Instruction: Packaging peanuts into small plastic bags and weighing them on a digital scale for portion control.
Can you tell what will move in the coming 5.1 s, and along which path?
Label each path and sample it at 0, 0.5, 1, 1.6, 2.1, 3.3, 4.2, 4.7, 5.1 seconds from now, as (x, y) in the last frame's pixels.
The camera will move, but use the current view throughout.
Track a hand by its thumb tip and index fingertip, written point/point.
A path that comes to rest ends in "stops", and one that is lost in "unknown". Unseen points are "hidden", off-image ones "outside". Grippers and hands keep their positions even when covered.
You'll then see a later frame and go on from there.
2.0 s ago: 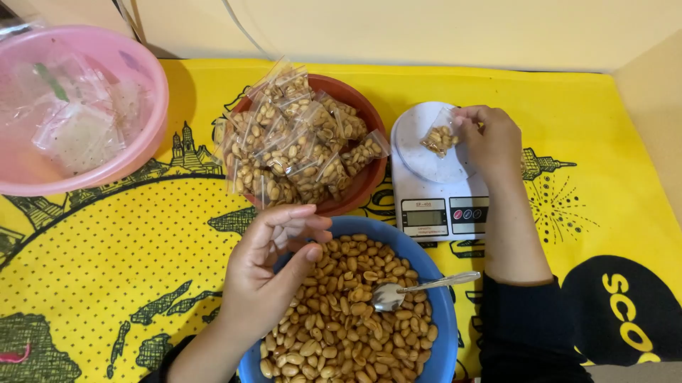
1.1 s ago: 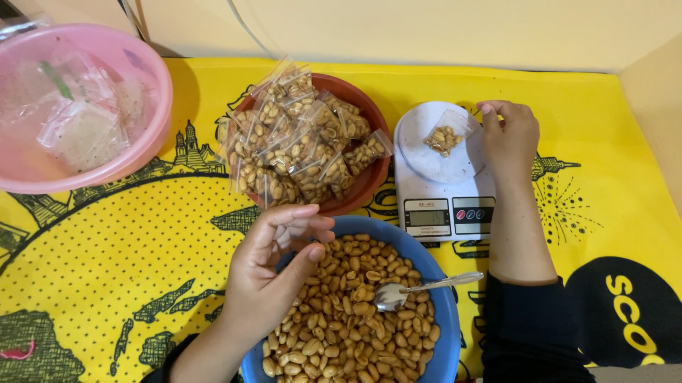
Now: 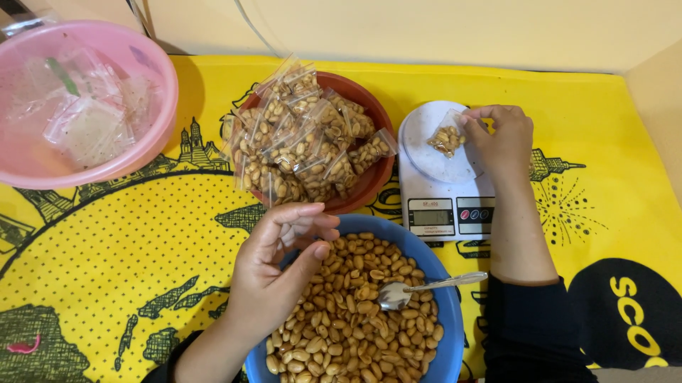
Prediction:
small clear zip bag of peanuts: (450, 138) (452, 130) (363, 313) (345, 290) (354, 268) (341, 267) (352, 268) (356, 260) (359, 264)
metal spoon: (429, 285) (429, 285) (429, 285) (429, 285) (429, 285) (405, 305) (406, 260) (433, 254) (431, 254)
left hand: (322, 246)/(320, 210) (325, 245)/(322, 210) (337, 320)/(376, 253) (326, 279)/(374, 270) (326, 258)/(371, 251) (315, 246)/(366, 240) (338, 250)/(351, 251) (350, 273)/(351, 249) (350, 273)/(355, 248)
right hand: (464, 117)/(468, 116) (468, 119)/(470, 118) (379, 297)/(373, 289) (362, 269)/(361, 269) (384, 253)/(384, 254) (441, 313)/(435, 304) (455, 270)/(455, 257) (491, 239)/(463, 248) (476, 229)/(451, 245)

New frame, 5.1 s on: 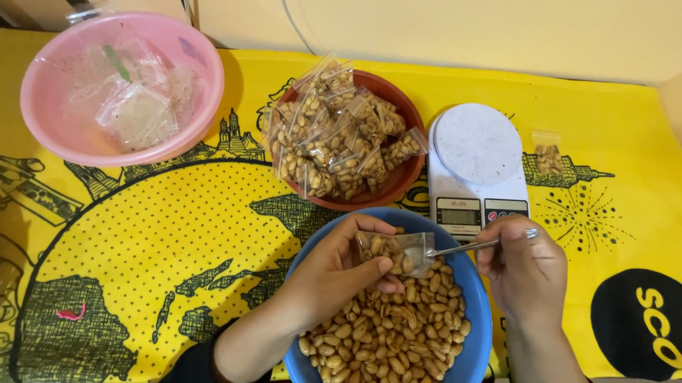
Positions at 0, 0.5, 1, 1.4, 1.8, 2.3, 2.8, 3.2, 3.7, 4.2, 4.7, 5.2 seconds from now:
small clear zip bag of peanuts: (394, 253) (392, 250) (390, 245) (379, 231) (375, 229) (358, 207) (395, 230) (397, 247) (399, 246) (501, 129) (485, 137) (484, 139)
metal spoon: (465, 248) (469, 249) (465, 248) (488, 243) (465, 253) (461, 262) stops
left hand: (389, 259)/(393, 237) (386, 254)/(388, 240) (379, 241)/(382, 238) (367, 232)/(368, 224) (370, 238)/(366, 220) (357, 241)/(356, 199) (385, 250)/(394, 229) (392, 263)/(391, 243) (385, 257)/(395, 242) (375, 244)/(368, 196) stops
right hand: (513, 225)/(485, 240) (516, 230)/(488, 244) (508, 237)/(486, 245) (541, 240)/(518, 244) (519, 266)/(494, 263) (493, 265)/(485, 251) (467, 269)/(456, 229) (413, 233)/(407, 231) (416, 241)/(420, 237) (526, 121)/(525, 124) (501, 129)/(508, 128) (522, 116)/(520, 116)

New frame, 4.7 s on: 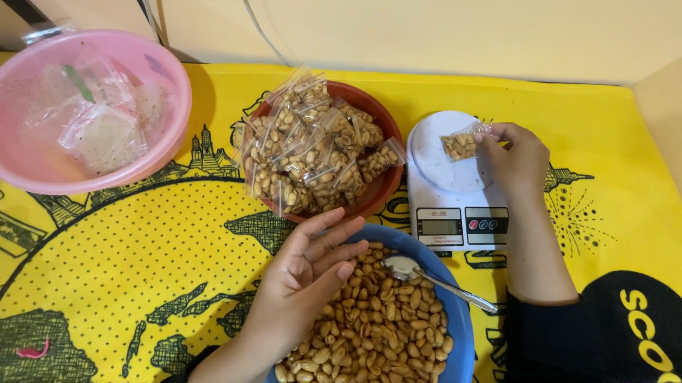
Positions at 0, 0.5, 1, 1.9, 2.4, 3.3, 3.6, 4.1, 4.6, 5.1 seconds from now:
left hand: (346, 264)/(342, 214) (347, 265)/(343, 214) (346, 262)/(345, 220) (346, 263)/(348, 231) stops
right hand: (479, 136)/(486, 134) (498, 123)/(497, 122) (502, 120)/(501, 123) (499, 127)/(504, 135) (476, 131)/(489, 142) (507, 112)/(514, 121) (509, 111)/(515, 121) (509, 111)/(515, 121) (498, 121)/(502, 129) (497, 121)/(498, 126)

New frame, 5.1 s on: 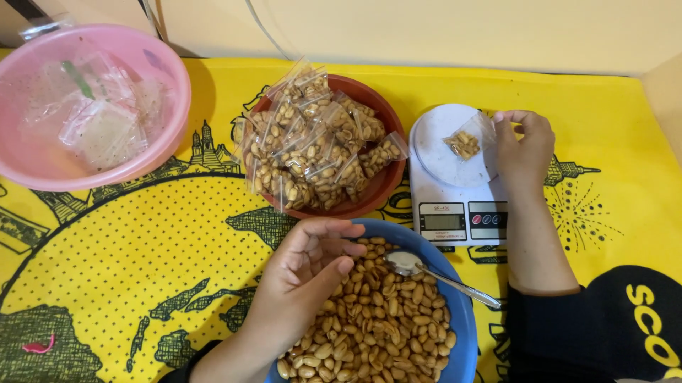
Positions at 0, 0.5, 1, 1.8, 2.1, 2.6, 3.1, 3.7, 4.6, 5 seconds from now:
small clear zip bag of peanuts: (467, 141) (467, 141) (467, 141) (464, 144) (464, 143) (467, 217) (426, 214) (432, 217) (438, 248) (429, 249)
left hand: (346, 260)/(349, 230) (346, 259)/(349, 229) (346, 259)/(349, 229) (347, 259)/(350, 229) (347, 260)/(350, 230) (404, 288)/(398, 219) (414, 263)/(411, 213) (425, 268)/(410, 200) (423, 268)/(424, 256) (426, 269)/(423, 254)
right hand: (500, 114)/(501, 119) (509, 113)/(505, 121) (504, 117)/(499, 119) (473, 128)/(481, 129) (484, 122)/(488, 122) (499, 185)/(510, 180) (473, 273)/(475, 215) (452, 258)/(489, 234) (472, 280)/(454, 237) (465, 256)/(458, 246)

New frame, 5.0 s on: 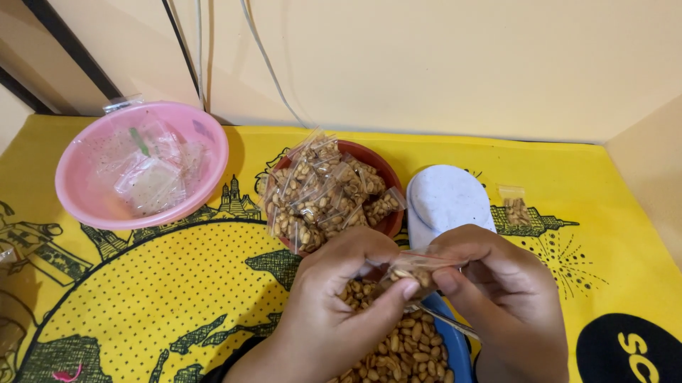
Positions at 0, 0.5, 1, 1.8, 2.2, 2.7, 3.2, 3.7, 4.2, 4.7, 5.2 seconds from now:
small clear zip bag of peanuts: (418, 272) (414, 276) (421, 295) (419, 298) (421, 301) (421, 293) (416, 273) (409, 274) (410, 285) (416, 284) (413, 279)
left hand: (412, 280)/(409, 267) (426, 280)/(417, 268) (420, 298)/(409, 247) (419, 287)/(418, 275) (412, 283)/(411, 271) (414, 286)/(412, 278) (416, 287)/(402, 245) (410, 266)/(418, 267) (402, 273)/(406, 263) (412, 274)/(412, 271) (413, 269)/(414, 267)
right hand: (442, 273)/(437, 266) (428, 274)/(424, 275) (434, 283)/(433, 279) (430, 285)/(427, 284) (434, 288)/(430, 285) (427, 295)/(427, 273) (422, 277)/(429, 261) (421, 268)/(420, 265) (427, 268)/(423, 266) (425, 278)/(425, 275) (418, 270)/(422, 268)

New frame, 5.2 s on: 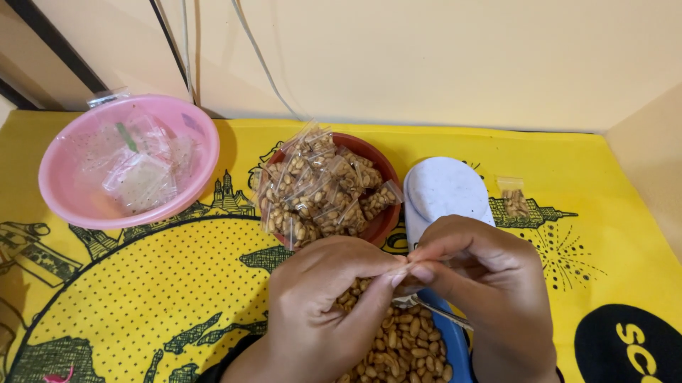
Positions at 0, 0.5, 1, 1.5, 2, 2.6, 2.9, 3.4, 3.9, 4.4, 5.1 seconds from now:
small clear zip bag of peanuts: (408, 277) (412, 269) (412, 261) (409, 262) (403, 267) (409, 271) (414, 258) (410, 245) (418, 246) (416, 247) (410, 241)
left hand: (407, 268)/(409, 266) (406, 266)/(406, 270) (399, 265)/(402, 262) (393, 264)/(396, 257) (403, 257)/(396, 257) (386, 250)/(377, 247) (423, 311)/(410, 226) (417, 270)/(403, 249) (403, 260)/(393, 237) (396, 248)/(392, 236) (405, 262)/(388, 223)
right hand: (414, 268)/(418, 266) (420, 251)/(425, 251) (431, 238)/(436, 243) (432, 250)/(428, 252) (417, 258)/(421, 261) (440, 268)/(445, 265) (454, 247)/(457, 241) (425, 256)/(432, 226) (429, 252)/(421, 235) (414, 258)/(416, 235) (419, 251)/(428, 226)

